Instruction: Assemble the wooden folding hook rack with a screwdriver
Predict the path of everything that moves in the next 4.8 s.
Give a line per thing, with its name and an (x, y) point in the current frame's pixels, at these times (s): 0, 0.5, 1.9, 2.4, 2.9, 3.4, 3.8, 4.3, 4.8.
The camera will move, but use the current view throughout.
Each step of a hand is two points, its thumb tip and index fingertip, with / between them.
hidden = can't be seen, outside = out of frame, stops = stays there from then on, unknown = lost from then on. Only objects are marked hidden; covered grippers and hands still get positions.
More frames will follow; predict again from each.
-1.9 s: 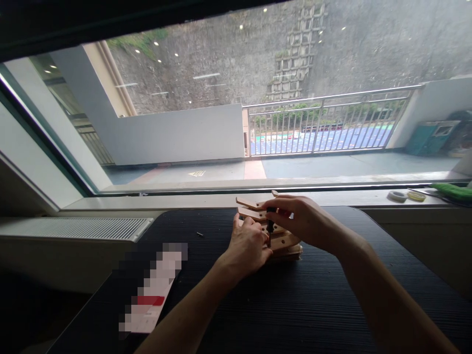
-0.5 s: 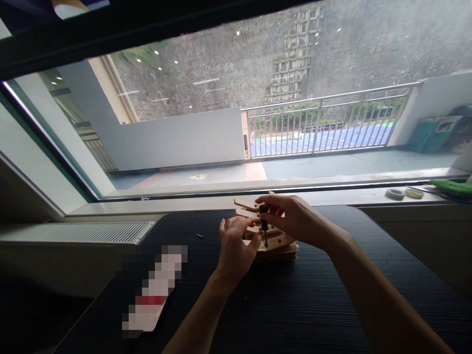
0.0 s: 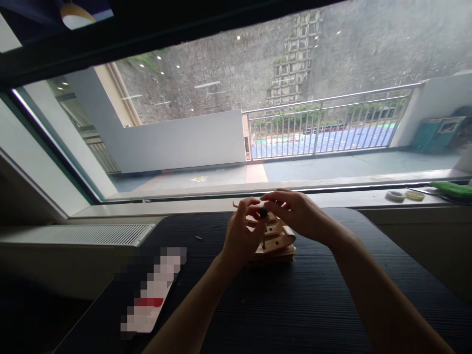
left hand: (266, 218)/(261, 204) (265, 214)/(267, 208) (264, 216)/(264, 203) (262, 212)/(263, 205) (261, 251)/(260, 245) (261, 253)/(258, 253) (261, 250)/(255, 254) (260, 250)/(254, 255) (261, 251)/(258, 248)
right hand: (268, 204)/(262, 206) (288, 239)/(281, 224) (262, 220)/(255, 192) (263, 223)/(253, 196) (261, 224)/(257, 213) (259, 226)/(255, 222) (259, 226)/(253, 219) (258, 223)/(254, 218) (257, 221)/(256, 215)

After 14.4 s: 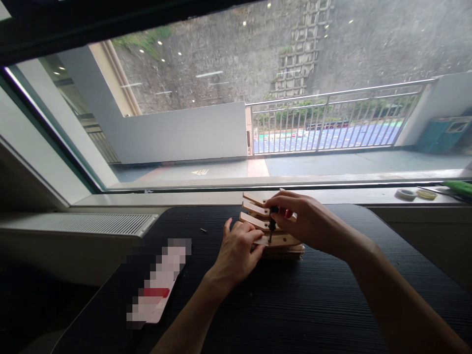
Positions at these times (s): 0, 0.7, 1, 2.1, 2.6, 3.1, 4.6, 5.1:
right hand: (273, 213)/(262, 210) (272, 213)/(263, 210) (275, 213)/(266, 211) (269, 213)/(266, 213) (281, 211)/(266, 212) (282, 211)/(270, 213) (263, 215)/(258, 208) (275, 214)/(261, 207)

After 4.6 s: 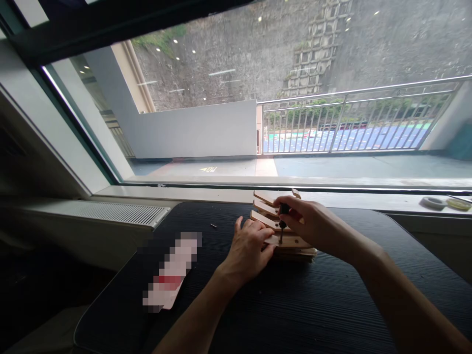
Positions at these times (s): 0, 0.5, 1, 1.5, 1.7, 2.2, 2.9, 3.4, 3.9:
left hand: (275, 245)/(278, 238) (275, 246)/(278, 237) (275, 246)/(278, 237) (275, 245)/(279, 236) (275, 245)/(279, 235) (275, 245)/(280, 235) (275, 245)/(278, 231) (182, 265)/(168, 242) (177, 285)/(169, 254)
right hand: (279, 214)/(273, 207) (291, 213)/(276, 206) (286, 213)/(282, 209) (291, 212)/(279, 205) (292, 212)/(281, 204) (288, 212)/(286, 210) (286, 213)/(278, 207) (282, 216)/(276, 208) (280, 216)/(277, 207)

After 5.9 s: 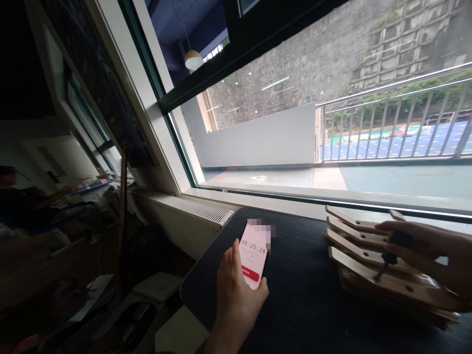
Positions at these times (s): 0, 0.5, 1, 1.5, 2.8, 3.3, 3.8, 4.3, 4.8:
small black and red screwdriver: hidden (397, 249) (398, 250) (407, 251) (395, 245) (398, 247) (402, 247) stops
left hand: (255, 275)/(237, 240) (251, 267)/(237, 241) (252, 269)/(240, 243) (379, 271)/(382, 258) (387, 282)/(388, 280) (389, 283)/(386, 280) (387, 283)/(388, 280) stops

